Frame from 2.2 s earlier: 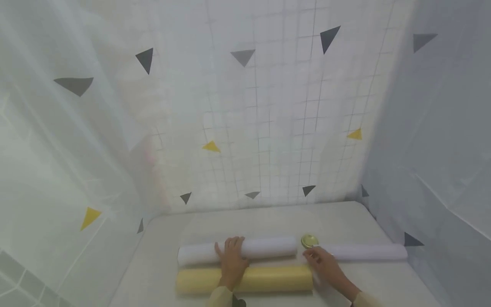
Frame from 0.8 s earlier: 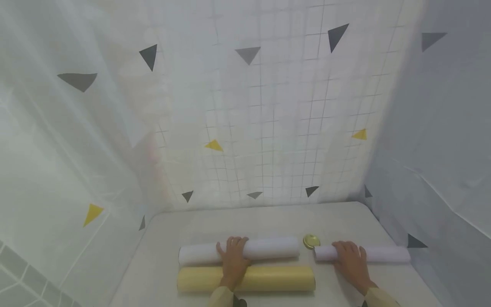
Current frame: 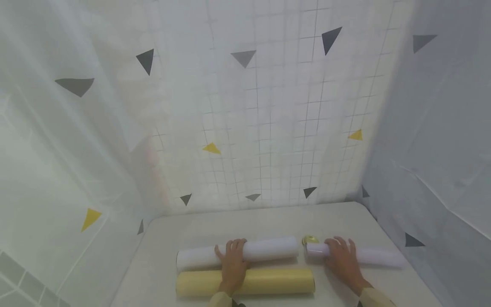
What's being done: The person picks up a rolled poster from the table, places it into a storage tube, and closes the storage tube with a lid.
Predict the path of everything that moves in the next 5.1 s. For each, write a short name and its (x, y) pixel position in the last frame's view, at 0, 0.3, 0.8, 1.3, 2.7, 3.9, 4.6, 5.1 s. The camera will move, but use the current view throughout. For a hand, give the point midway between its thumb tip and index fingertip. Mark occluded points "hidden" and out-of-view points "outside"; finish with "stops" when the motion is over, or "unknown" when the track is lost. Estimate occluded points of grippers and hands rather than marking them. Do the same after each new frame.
rolled white poster: (355, 254) (349, 254) (347, 256) (347, 256) (327, 252) (326, 252) (312, 252) (307, 251)
right hand: (332, 251) (324, 248) (321, 250) (321, 250) (306, 250) (344, 253) (326, 248) (314, 250)

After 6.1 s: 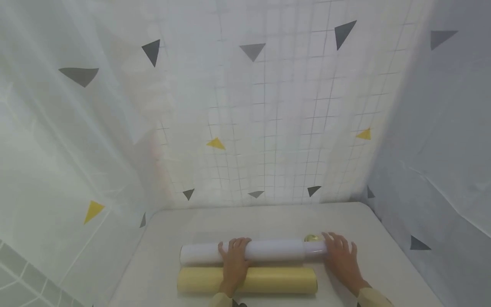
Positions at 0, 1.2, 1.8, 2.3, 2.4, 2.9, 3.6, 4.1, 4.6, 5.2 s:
round gold lid: (313, 239) (313, 239) (313, 239) (313, 239) (313, 239) (313, 239) (313, 239) (313, 242) (316, 246) (318, 251)
right hand: (330, 246) (320, 247) (309, 249) (311, 249) (311, 248) (305, 249) (311, 248) (323, 251) stops

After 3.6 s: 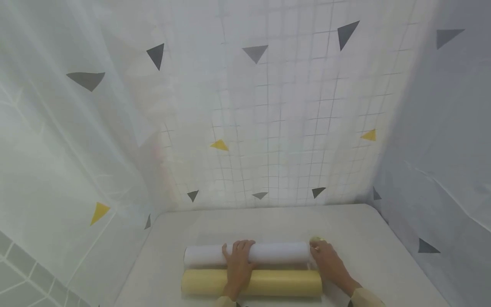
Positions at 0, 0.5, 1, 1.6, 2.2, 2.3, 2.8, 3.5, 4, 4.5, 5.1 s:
round gold lid: (317, 243) (317, 244) (320, 248) (323, 253) (324, 254) (323, 255) (320, 253) (315, 252) (309, 249) (308, 249) hidden
right hand: (315, 250) (328, 253) (328, 252) (330, 254) (331, 256) (330, 255) (325, 252) (318, 250) (314, 242) (311, 239) (309, 239)

